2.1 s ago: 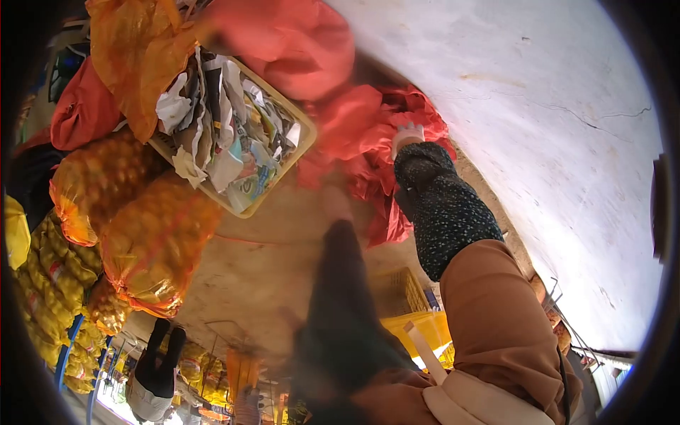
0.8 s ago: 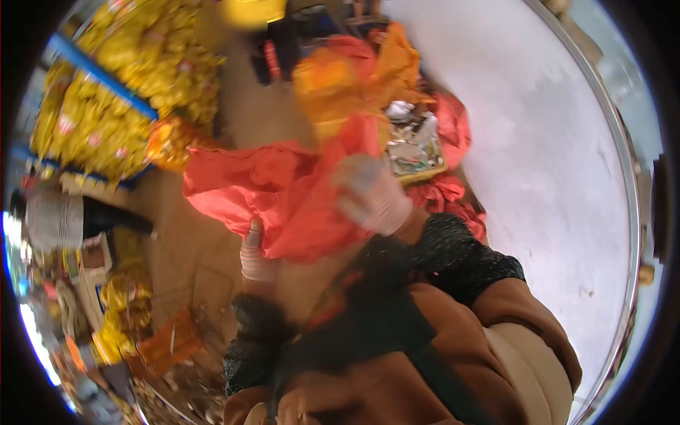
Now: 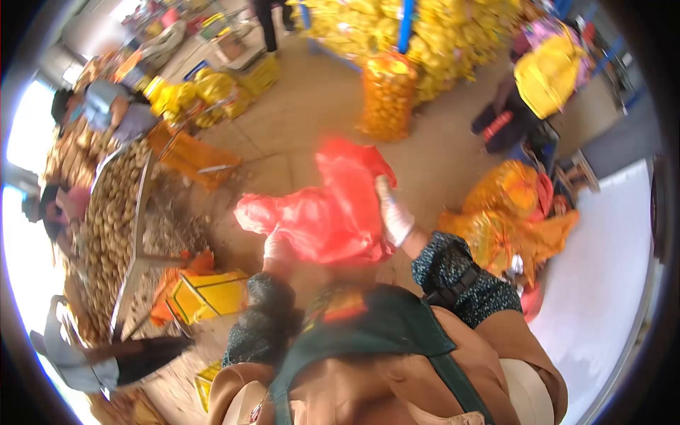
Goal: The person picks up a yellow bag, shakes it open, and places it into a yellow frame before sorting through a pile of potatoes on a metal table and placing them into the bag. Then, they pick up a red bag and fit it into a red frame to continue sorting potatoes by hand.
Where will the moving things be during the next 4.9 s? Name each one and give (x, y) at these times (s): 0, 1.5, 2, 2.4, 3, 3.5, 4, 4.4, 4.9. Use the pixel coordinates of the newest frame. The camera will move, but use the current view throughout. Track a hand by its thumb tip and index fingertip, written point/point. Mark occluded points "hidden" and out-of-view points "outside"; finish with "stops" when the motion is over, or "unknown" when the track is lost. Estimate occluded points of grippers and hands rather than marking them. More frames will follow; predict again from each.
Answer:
red bag: (329, 212) (264, 110) (223, 111) (199, 128) (200, 123) (215, 121) (221, 122) stops
left hand: (280, 219)/(291, 213) (216, 127)/(215, 123) (201, 118)/(203, 113) (194, 124)/(196, 117) (179, 129)/(180, 128) (194, 127)/(196, 124) (199, 119)/(201, 118) (202, 119)/(205, 116) (205, 118)/(208, 114)
right hand: (375, 181)/(352, 181) (298, 77)/(308, 66) (225, 91)/(225, 80) (205, 112)/(208, 105) (210, 102)/(211, 100) (235, 104)/(238, 102) (245, 106)/(248, 107) (234, 98)/(235, 100) (240, 103)/(241, 103)

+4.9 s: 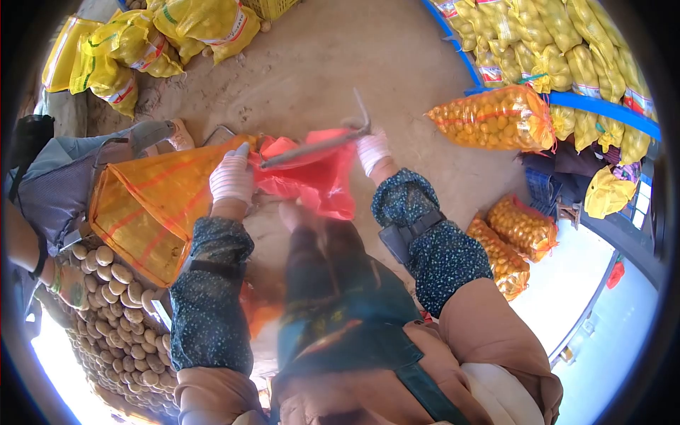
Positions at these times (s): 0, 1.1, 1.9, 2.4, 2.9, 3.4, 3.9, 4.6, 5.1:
red bag: (308, 173) (315, 188) (324, 218) (327, 218) (322, 201) (323, 202) (305, 213) stops
left hand: (247, 164)/(245, 144) (254, 212)/(256, 200) (270, 290)/(266, 280) (276, 287)/(272, 281) (281, 266)/(276, 258) (275, 330)/(272, 322) (346, 386)/(341, 380) (360, 374)/(359, 369) (365, 387)/(366, 381)
right hand: (346, 129)/(342, 123) (363, 179)/(364, 173) (382, 280)/(387, 260) (380, 277)/(385, 265) (363, 238)/(370, 225) (356, 289)/(348, 273) (382, 285)/(369, 280) (347, 356)/(344, 346) (316, 383)/(311, 370)

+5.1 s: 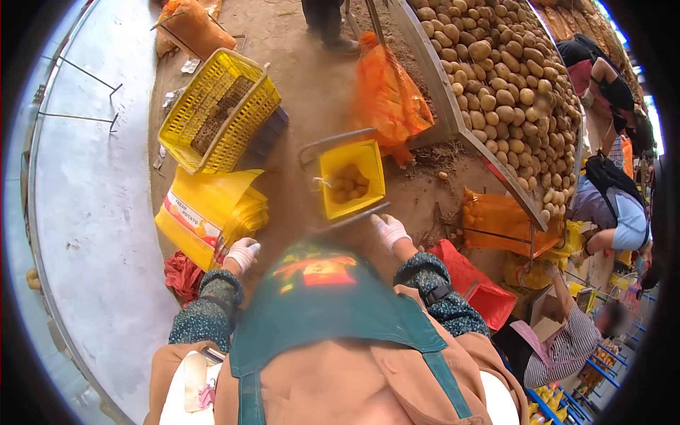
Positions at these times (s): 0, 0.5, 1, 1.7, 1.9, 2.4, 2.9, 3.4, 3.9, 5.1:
yellow bag with metal stand: (351, 178) (356, 189) (356, 192) (350, 189) (351, 178) (355, 194) stops
left hand: (259, 245)/(258, 245) (247, 186)/(247, 186) (251, 115)/(252, 117) (356, 3)/(362, 0) outside outside outside outside outside outside
right hand: (372, 216)/(377, 216) (371, 210)/(371, 225) (360, 216)/(363, 228) (345, 210)/(349, 223) (355, 157)/(366, 170) (421, 60)/(432, 62) (446, 59)/(455, 63) (455, 56)/(462, 59) (454, 6)/(462, 3) outside/(468, 6)

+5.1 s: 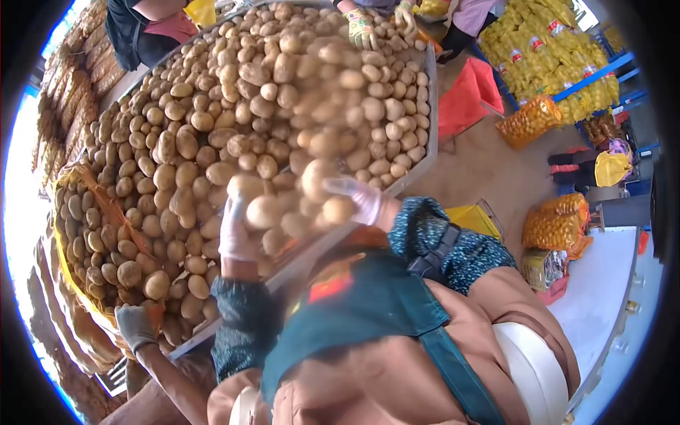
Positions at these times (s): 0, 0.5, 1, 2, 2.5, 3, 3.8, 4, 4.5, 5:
potato: (262, 211) (402, 216) (458, 244) hidden hidden hidden hidden hidden hidden hidden
potato: (245, 188) (407, 186) (461, 227) hidden hidden hidden hidden hidden hidden hidden
potato: (319, 178) (467, 225) (484, 253) hidden hidden hidden hidden hidden hidden hidden
potato: (338, 209) (473, 250) (476, 261) hidden hidden hidden hidden hidden hidden hidden
potato: hidden hidden hidden hidden hidden (248, 170) (270, 163) (258, 157) (254, 168) (249, 189)
potato: hidden hidden hidden hidden hidden hidden (293, 99) (278, 141) (262, 142) (256, 162)
left hand: (241, 193)/(251, 184) (390, 176)/(411, 181) (458, 219)/(464, 227) (245, 189)/(234, 180) (223, 172)/(213, 156) (232, 150)/(255, 150) (261, 140)/(277, 137) (251, 130)/(273, 127) (246, 137)/(270, 133) (240, 158)/(260, 155)
right hand: (326, 189)/(306, 188) (474, 236)/(457, 215) (488, 246)/(479, 246) (402, 185)/(397, 178) (313, 116)/(308, 97) (322, 132)/(316, 115) (308, 112)/(304, 98) (286, 135)/(290, 113) (299, 116)/(297, 89) (316, 91)/(311, 95)

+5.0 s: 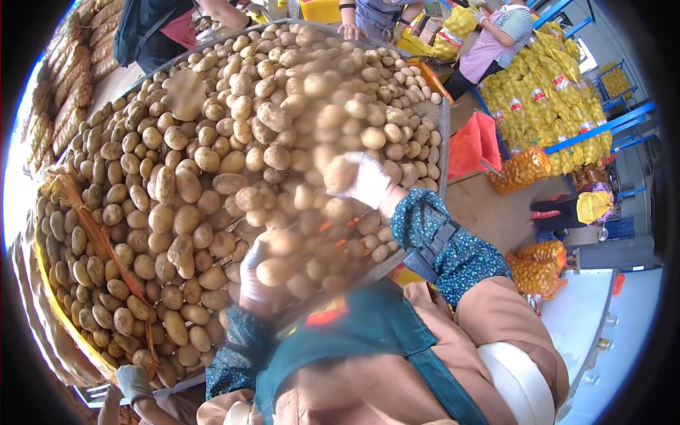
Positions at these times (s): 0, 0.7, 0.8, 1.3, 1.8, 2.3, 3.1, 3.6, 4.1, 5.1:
potato: (274, 272) (297, 289) (299, 290) (411, 284) (475, 299) (466, 293) hidden hidden hidden hidden
potato: (282, 242) (303, 257) (311, 258) (428, 258) (484, 286) (473, 288) hidden hidden hidden hidden
potato: (340, 175) (359, 191) (362, 193) (471, 284) (486, 316) (463, 314) hidden hidden hidden hidden
potato: hidden hidden (339, 166) (463, 254) (485, 293) (470, 298) hidden hidden hidden hidden
potato: hidden hidden hidden hidden hidden hidden hidden hidden (320, 177) (286, 201)
potato: hidden hidden hidden hidden hidden hidden hidden hidden (385, 177) (316, 199)
left hand: (265, 238)/(285, 233) (286, 257)/(311, 247) (286, 254)/(310, 245) (421, 259)/(427, 256) (490, 279)/(483, 278) (471, 285)/(465, 289) (361, 223)/(362, 201) (347, 178)/(338, 151) (310, 156)/(336, 162) (284, 185)/(304, 181)
right hand: (343, 156)/(335, 157) (332, 168)/(337, 175) (349, 167)/(349, 170) (478, 267)/(461, 253) (492, 300)/(486, 286) (476, 305)/(470, 305) (419, 212)/(418, 199) (387, 190)/(383, 168) (382, 185)/(382, 167) (372, 154)/(373, 146)

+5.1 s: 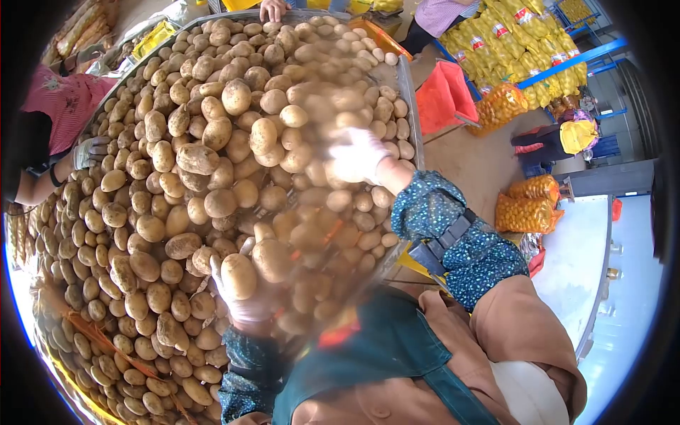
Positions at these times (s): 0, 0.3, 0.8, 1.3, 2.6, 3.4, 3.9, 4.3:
potato: (238, 276) (247, 275) (267, 286) (395, 284) hidden hidden hidden hidden
potato: (272, 260) (281, 257) (301, 269) (416, 280) hidden hidden hidden hidden
potato: hidden (311, 178) (322, 215) (453, 299) hidden hidden hidden hidden
potato: hidden hidden (298, 191) (445, 276) hidden hidden hidden hidden
left hand: (228, 265)/(252, 236) (216, 257)/(263, 232) (248, 269)/(291, 244) (404, 272)/(407, 254) (338, 201)/(331, 189) (367, 178)/(321, 165) (356, 176)/(312, 161) (354, 178)/(311, 161)
right hand: (328, 159)/(327, 147) (293, 177)/(308, 151) (304, 206)/(306, 182) (458, 280)/(439, 272) (412, 188)/(427, 180) (418, 178)/(420, 181) (423, 175)/(425, 177) (427, 178)/(429, 176)

